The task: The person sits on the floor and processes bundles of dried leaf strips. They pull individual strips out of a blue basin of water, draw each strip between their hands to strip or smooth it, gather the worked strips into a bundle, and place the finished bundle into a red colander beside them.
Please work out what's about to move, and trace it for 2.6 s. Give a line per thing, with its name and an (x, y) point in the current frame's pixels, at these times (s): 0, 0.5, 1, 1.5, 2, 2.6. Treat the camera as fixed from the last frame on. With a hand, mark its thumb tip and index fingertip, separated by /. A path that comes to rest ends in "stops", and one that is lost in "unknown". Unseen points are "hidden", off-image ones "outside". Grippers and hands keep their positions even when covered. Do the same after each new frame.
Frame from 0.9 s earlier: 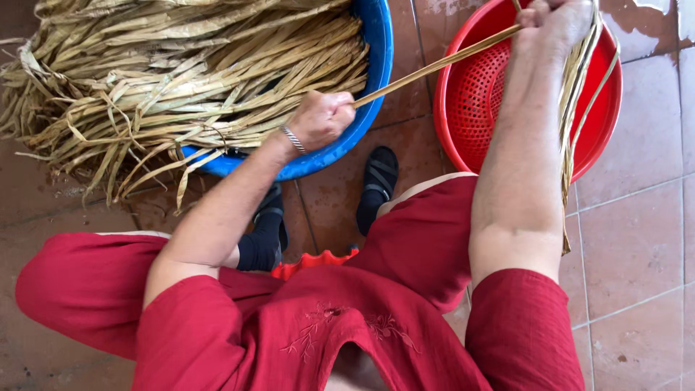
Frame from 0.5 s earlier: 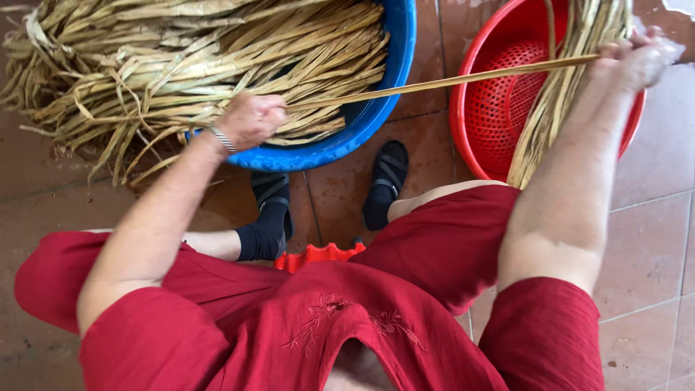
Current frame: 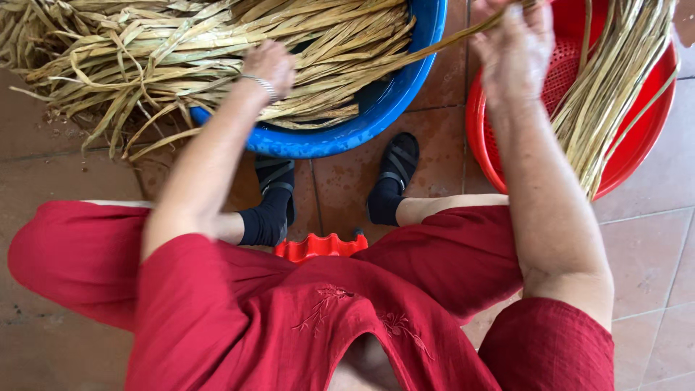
dried leaf strip: (424, 52) (427, 75) (420, 70) (410, 81) (456, 59) (462, 58)
dried leaf strip: hidden (343, 37) (398, 26) (406, 25) (460, 24) (463, 53)
left hand: (286, 76)/(284, 75) (328, 50)/(326, 51) (353, 65)/(358, 66) (408, 28)/(418, 32) (429, 48)/(429, 63) (311, 88)/(308, 96)
right hand: outside (482, 18)/(475, 15) outside (429, 9)/(416, 4) outside unknown

